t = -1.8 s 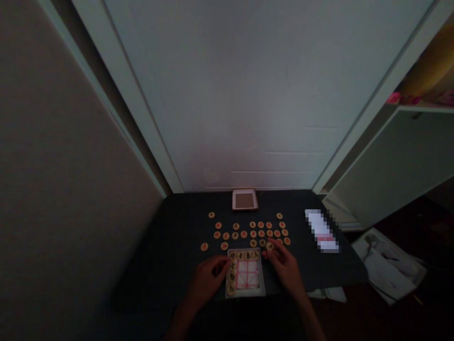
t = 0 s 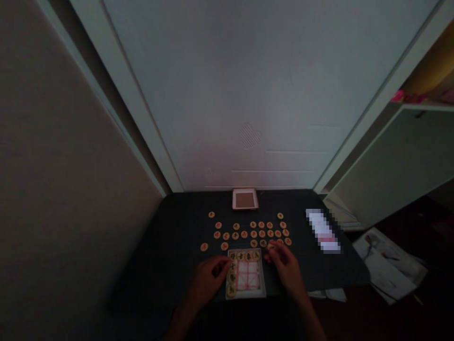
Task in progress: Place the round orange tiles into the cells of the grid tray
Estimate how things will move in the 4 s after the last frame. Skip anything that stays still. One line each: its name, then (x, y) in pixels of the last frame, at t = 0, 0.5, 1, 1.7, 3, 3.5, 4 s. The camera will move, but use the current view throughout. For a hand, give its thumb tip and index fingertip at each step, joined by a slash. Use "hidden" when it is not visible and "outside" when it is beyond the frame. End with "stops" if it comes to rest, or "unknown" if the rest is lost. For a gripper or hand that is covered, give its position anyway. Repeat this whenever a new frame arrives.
round orange tile: (270, 246) (268, 251) (262, 256) (239, 264) hidden (239, 266) (239, 266)
left hand: (229, 264)/(231, 265) (229, 264)/(231, 264) (229, 264)/(231, 266) (229, 265)/(231, 265) (228, 265)/(232, 265) (226, 260)/(229, 261) (228, 238)/(233, 236)
right hand: (271, 251)/(269, 244) (267, 255)/(267, 250) (261, 261)/(260, 256) (243, 270)/(240, 269) (247, 275)/(238, 272) (277, 255)/(276, 259) (281, 255)/(282, 266)

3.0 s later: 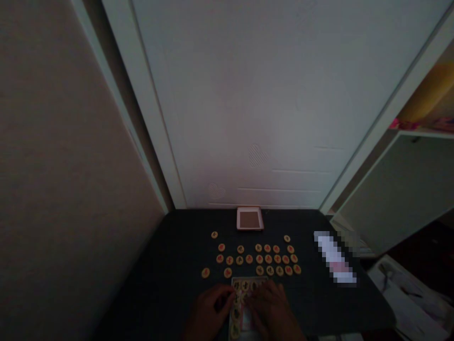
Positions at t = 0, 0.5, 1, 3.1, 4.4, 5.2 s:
round orange tile: (240, 249) (240, 249) (240, 249) (250, 244) (270, 279) (278, 283)
left hand: (233, 296)/(237, 297) (231, 289)/(233, 291) (234, 263)/(239, 261) (249, 249)/(254, 240) (270, 287)/(271, 282) unknown
right hand: (254, 311)/(244, 306) (288, 285)/(287, 290) (292, 285)/(294, 299) (295, 284)/(296, 298) (273, 286)/(270, 279) (278, 289)/(274, 283)

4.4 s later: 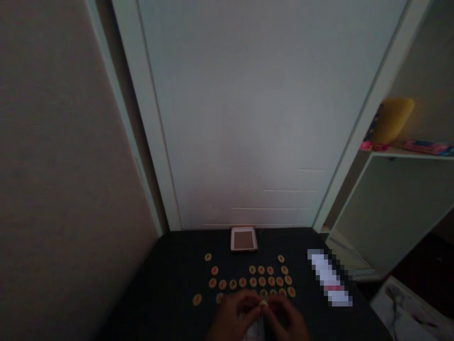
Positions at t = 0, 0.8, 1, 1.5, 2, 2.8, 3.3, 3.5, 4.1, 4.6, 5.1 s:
round orange tile: (263, 302) (271, 306) (270, 308) (270, 308) (272, 310) stops
right hand: (265, 309)/(263, 303) (270, 312)/(267, 307) (269, 313)/(266, 311) (270, 316)/(268, 304) (270, 319)/(271, 308) (279, 313)/(273, 308) (278, 316)/(274, 302) stops

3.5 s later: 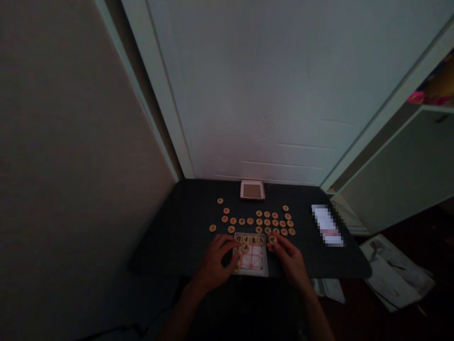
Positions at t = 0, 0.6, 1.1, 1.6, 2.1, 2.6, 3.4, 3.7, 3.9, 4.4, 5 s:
round orange tile: (272, 240) (272, 239) (272, 240) (273, 239) (272, 240) (272, 240) (271, 242) (269, 243) (268, 243) (265, 239) (253, 238)
left hand: (236, 253)/(242, 246) (238, 262)/(250, 250) (232, 262)/(243, 257) (233, 262)/(243, 256) (238, 257)/(250, 248) (240, 253)/(250, 244) (269, 248)/(275, 241) (268, 249)/(273, 241) (269, 249)/(271, 241) (266, 242)/(266, 240) (254, 239)/(256, 238)

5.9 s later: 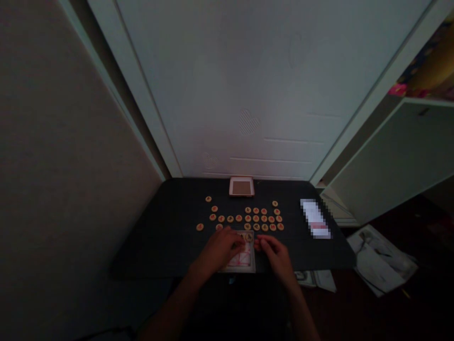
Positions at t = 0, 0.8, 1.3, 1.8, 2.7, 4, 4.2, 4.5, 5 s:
round orange tile: (230, 219) (230, 219) (230, 219) (230, 219) (230, 219) (230, 218) (230, 218) (229, 216) (246, 223)
left hand: (244, 248)/(245, 247) (243, 247)/(246, 245) (242, 251)/(247, 246) (241, 250)/(246, 245) (234, 233)/(237, 233) (231, 221)/(232, 215) (231, 221)/(232, 215) (230, 220)/(233, 212) (247, 231)/(251, 224)
right hand: (262, 241)/(258, 237) (262, 241)/(257, 238) (262, 241)/(257, 238) (262, 241)/(257, 238) (262, 240)/(257, 238) (258, 245)/(264, 254) (259, 245)/(264, 253) (259, 245)/(263, 253) (260, 243)/(260, 246)

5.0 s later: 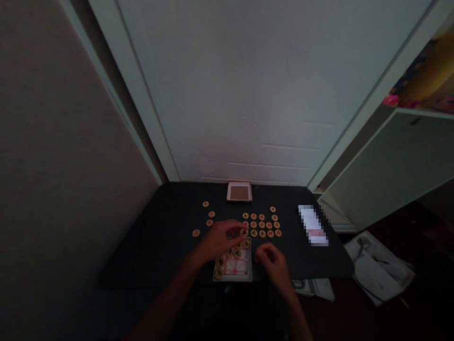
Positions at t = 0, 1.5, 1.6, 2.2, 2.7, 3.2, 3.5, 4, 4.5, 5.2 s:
round orange tile: (243, 230) (256, 247) (256, 248) (255, 246) (257, 245) (266, 234) (266, 227) (260, 229) (237, 242) (232, 247)
left hand: (244, 239)/(248, 231) (230, 249)/(233, 234) (223, 248)/(226, 237) (215, 254)/(222, 246) (214, 258)/(222, 249) stops
right hand: (257, 251)/(258, 254) (258, 250)/(257, 249) (258, 250)/(256, 248) (257, 252)/(257, 243) (257, 251)/(257, 242) (267, 239)/(267, 229) (266, 233)/(267, 221) (261, 237)/(260, 226) (241, 247)/(237, 243) (232, 253)/(231, 248)

